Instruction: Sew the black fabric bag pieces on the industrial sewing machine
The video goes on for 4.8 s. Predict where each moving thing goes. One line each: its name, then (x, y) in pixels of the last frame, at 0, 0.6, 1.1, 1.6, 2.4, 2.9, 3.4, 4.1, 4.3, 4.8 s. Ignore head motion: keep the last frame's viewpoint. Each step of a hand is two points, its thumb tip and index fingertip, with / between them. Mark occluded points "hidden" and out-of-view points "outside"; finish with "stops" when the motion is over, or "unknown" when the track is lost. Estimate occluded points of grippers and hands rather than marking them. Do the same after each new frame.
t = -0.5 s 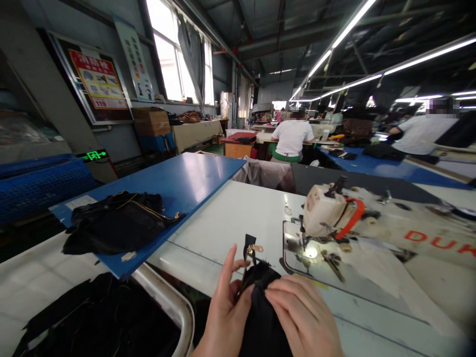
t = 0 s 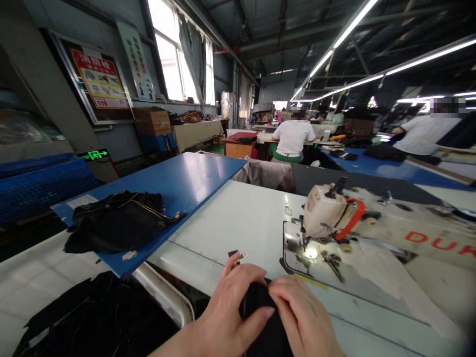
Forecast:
black fabric bag piece with gold zipper: (263, 319) (262, 323) (258, 304) (241, 235) (263, 238) (267, 234) (266, 233) stops
white fabric patch: hidden hidden hidden hidden hidden hidden (374, 268) (390, 271) (336, 273) (309, 264)
left hand: (263, 311)/(268, 280) (261, 297)/(266, 289) (251, 284)/(261, 276) (266, 253)/(276, 250) (292, 266)/(297, 263) (289, 257)/(299, 259) (286, 256)/(298, 258) (287, 255)/(297, 255) (287, 254)/(298, 252) (288, 251)/(298, 250)
right hand: (280, 297)/(270, 299) (277, 292)/(269, 295) (279, 313)/(278, 279) (265, 252)/(256, 241) (308, 261)/(302, 255) (393, 292)/(380, 287) (394, 287)/(381, 279) (403, 273)/(394, 270) (351, 282)/(342, 277) (324, 275)/(312, 266)

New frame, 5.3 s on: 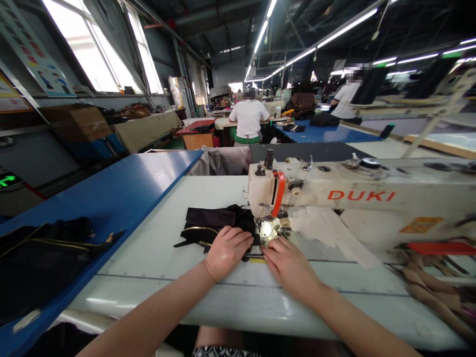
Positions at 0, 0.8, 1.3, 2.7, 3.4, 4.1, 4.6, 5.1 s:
black fabric bag piece with gold zipper: (219, 225) (221, 225) (221, 226) (224, 217) (223, 215) (222, 214) (214, 226) (210, 315)
white fabric patch: (258, 249) hidden hidden hidden hidden hidden hidden (239, 258)
left hand: (249, 246)/(256, 240) (254, 249)/(257, 245) (254, 249)/(257, 248) (255, 238)/(258, 235) (254, 234)/(258, 230) (254, 231)/(258, 227) (244, 246)/(253, 244) (167, 317)/(185, 286)
right hand: (267, 254)/(263, 256) (269, 253)/(264, 256) (269, 252)/(261, 250) (269, 239)/(265, 241) (269, 237)/(265, 238) (271, 237)/(265, 238) (267, 247)/(257, 240) (246, 249)/(244, 252)

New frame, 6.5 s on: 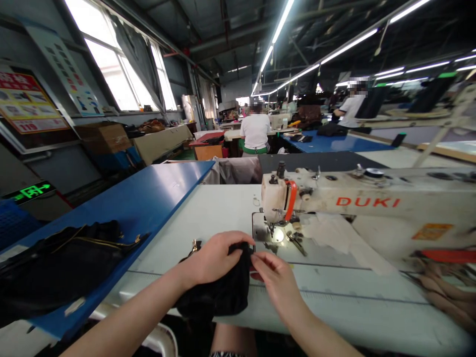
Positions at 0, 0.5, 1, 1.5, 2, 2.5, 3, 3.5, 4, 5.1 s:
black fabric bag piece with gold zipper: (216, 285) (224, 288) (225, 286) (230, 270) (232, 259) (230, 260) (228, 258) (229, 260) (230, 263) (241, 267)
white fabric patch: hidden hidden hidden hidden hidden (330, 239) (339, 236) (268, 250) (269, 252) hidden
left hand: (238, 251)/(255, 245) (252, 255)/(254, 251) (255, 257)/(253, 254) (261, 251)/(258, 248) (264, 244)/(261, 240) (264, 245)/(260, 240) (263, 244)/(260, 240) (259, 240)/(255, 237) (263, 242)/(259, 239) (270, 246)/(265, 245)
right hand: (251, 254)/(249, 260) (260, 256)/(261, 264) (261, 257)/(261, 264) (274, 249)/(270, 255) (344, 251)/(338, 252) (348, 244)/(340, 240) (354, 237)/(347, 235) (273, 253)/(272, 258) (279, 258)/(273, 258) (285, 261)/(276, 261)

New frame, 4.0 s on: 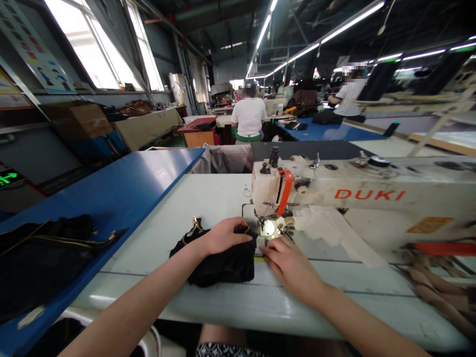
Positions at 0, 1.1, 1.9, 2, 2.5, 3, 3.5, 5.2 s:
black fabric bag piece with gold zipper: (216, 261) (227, 264) (225, 266) (225, 266) (225, 268) (226, 271) (227, 273) (231, 247)
left hand: (252, 237)/(248, 234) (260, 240)/(254, 239) (259, 244)/(264, 244) (258, 247)/(263, 249) (255, 239)/(255, 230) (257, 241)/(248, 237) (257, 240)/(251, 233) (260, 225)/(264, 218)
right hand: (269, 255)/(262, 253) (275, 256)/(265, 256) (272, 251)/(265, 250) (272, 251)/(265, 250) (268, 251)/(264, 251) (270, 251)/(264, 249) (273, 252)/(265, 251) (272, 236)/(269, 238)

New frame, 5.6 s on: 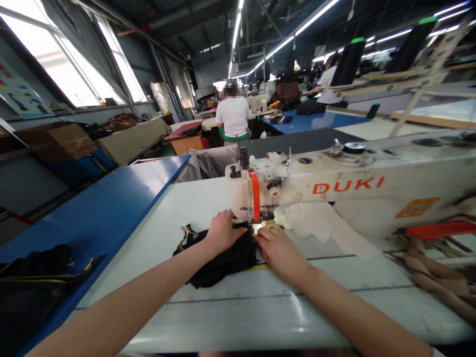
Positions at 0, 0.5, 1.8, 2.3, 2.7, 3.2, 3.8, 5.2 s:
black fabric bag piece with gold zipper: (216, 256) (213, 254) (207, 250) (208, 246) (209, 247) (171, 291) outside outside
right hand: (260, 244)/(254, 242) (261, 245)/(256, 244) (261, 244)/(256, 245) (262, 244)/(258, 244) (262, 243)/(257, 244) (246, 265)/(233, 258) outside unknown

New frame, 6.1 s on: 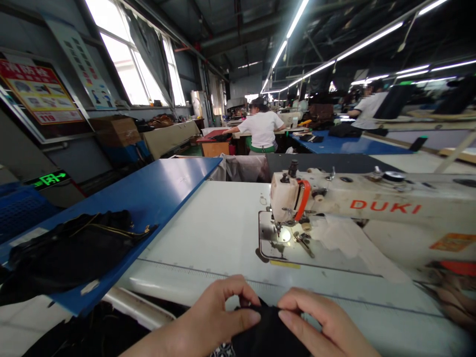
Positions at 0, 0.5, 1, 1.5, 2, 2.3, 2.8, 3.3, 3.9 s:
black fabric bag piece with gold zipper: (268, 335) (237, 334) (233, 257) (241, 256) (242, 250) (246, 242) (248, 239) stops
white fabric patch: hidden hidden (216, 273) (225, 269) (227, 263) (233, 251) (236, 247) (236, 246) (225, 238)
white fabric patch: hidden hidden (244, 271) (253, 270) (254, 264) (258, 252) (259, 249) (261, 247) (261, 243)
left hand: (260, 319)/(257, 313) (233, 278)/(230, 287) (269, 243)/(268, 241) (273, 240)/(275, 240) (273, 237)/(275, 236) (277, 229)/(280, 224) (276, 227)/(279, 223) (270, 223)/(273, 217) (260, 240)/(260, 242)
right hand: (283, 311)/(282, 327) (259, 315)/(271, 332) (263, 259)/(269, 266) (281, 264)/(286, 268) (285, 262)/(274, 259) (287, 252)/(278, 250) stops

